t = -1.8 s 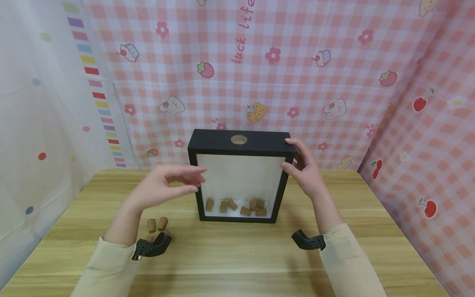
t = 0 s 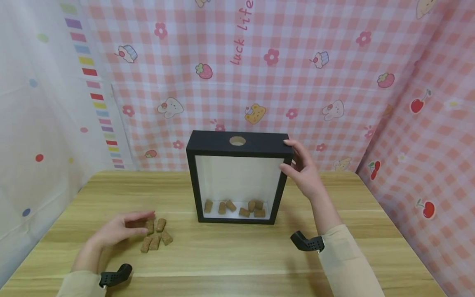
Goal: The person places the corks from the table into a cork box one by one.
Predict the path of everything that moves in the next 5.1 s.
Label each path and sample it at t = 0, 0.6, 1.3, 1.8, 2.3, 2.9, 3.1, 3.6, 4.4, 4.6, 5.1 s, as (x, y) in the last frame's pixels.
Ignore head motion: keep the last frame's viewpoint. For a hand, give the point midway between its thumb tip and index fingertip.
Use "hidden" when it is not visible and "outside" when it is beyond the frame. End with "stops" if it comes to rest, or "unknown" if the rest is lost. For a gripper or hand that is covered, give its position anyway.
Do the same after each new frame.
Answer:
brown cork: (150, 226) (150, 226) (146, 229) (145, 223) (145, 209) (160, 195) (168, 187) (181, 163) (224, 134) (230, 130) (238, 137)
left hand: (154, 218) (155, 222) (152, 223) (149, 218) (147, 205) (161, 189) (168, 181) (182, 159) (223, 130) (230, 126) (239, 132)

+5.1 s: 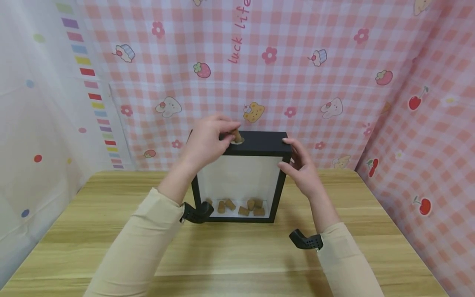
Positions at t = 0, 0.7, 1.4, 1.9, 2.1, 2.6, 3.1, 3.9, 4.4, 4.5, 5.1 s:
brown cork: (146, 244) (146, 244) (146, 244) (146, 244) (146, 244) (146, 244) (146, 244) (146, 244) (141, 242) (141, 241) (141, 231)
left hand: (237, 131) (239, 142) (230, 166) (205, 190) (196, 196) (169, 211) (150, 228) (152, 236) (149, 236) (148, 235) (146, 227)

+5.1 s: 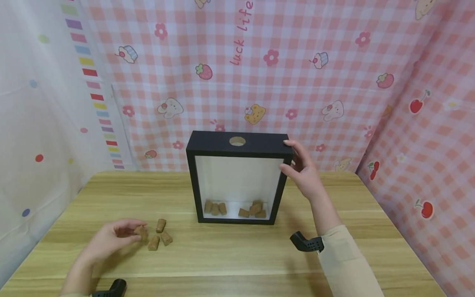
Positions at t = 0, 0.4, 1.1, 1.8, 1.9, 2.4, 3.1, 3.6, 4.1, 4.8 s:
brown cork: (141, 232) (145, 219) (157, 188) (183, 157) (188, 153) (212, 140) (233, 133) (237, 136) (232, 202) (232, 202)
left hand: (146, 227) (149, 216) (161, 185) (185, 155) (189, 151) (212, 137) (233, 131) (238, 133) (239, 134) (241, 146)

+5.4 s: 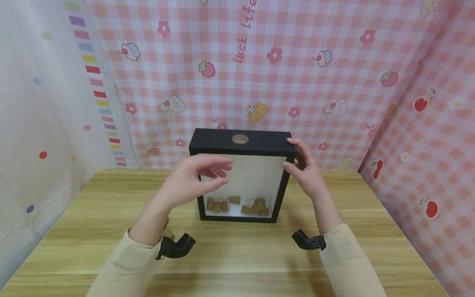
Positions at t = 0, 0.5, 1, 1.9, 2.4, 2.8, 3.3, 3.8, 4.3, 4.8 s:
brown cork: (164, 223) (164, 223) (164, 223) (164, 223) (164, 222) (159, 222) (158, 224) (159, 222) (161, 209) (171, 198)
left hand: (230, 171) (204, 195) (175, 208) (167, 214) (169, 216) (167, 218) (163, 220) (163, 218) (165, 206) (174, 195)

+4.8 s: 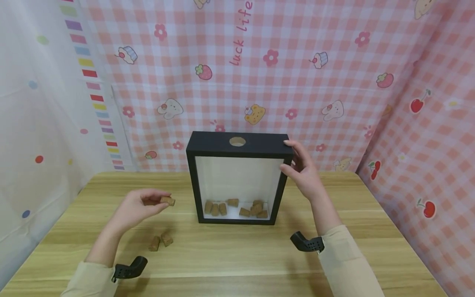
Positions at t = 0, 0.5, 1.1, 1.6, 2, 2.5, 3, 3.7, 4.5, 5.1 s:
brown cork: (168, 200) (180, 188) (204, 165) (225, 145) (230, 137) (236, 135) hidden hidden hidden hidden
left hand: (172, 198) (184, 185) (205, 162) (224, 141) (230, 132) (236, 130) (235, 133) (225, 153) (204, 193) (177, 211)

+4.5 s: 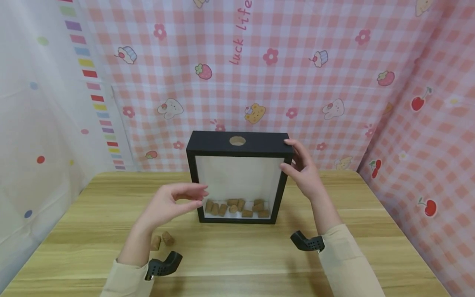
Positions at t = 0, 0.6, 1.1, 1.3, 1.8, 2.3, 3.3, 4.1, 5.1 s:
brown cork: (155, 243) (155, 243) (155, 243) (155, 243) (155, 243) (155, 243) (151, 236) (146, 217) (176, 170)
left hand: (205, 193) (178, 211) (162, 223) (160, 227) (161, 234) (163, 237) (158, 231) (150, 214) (177, 171)

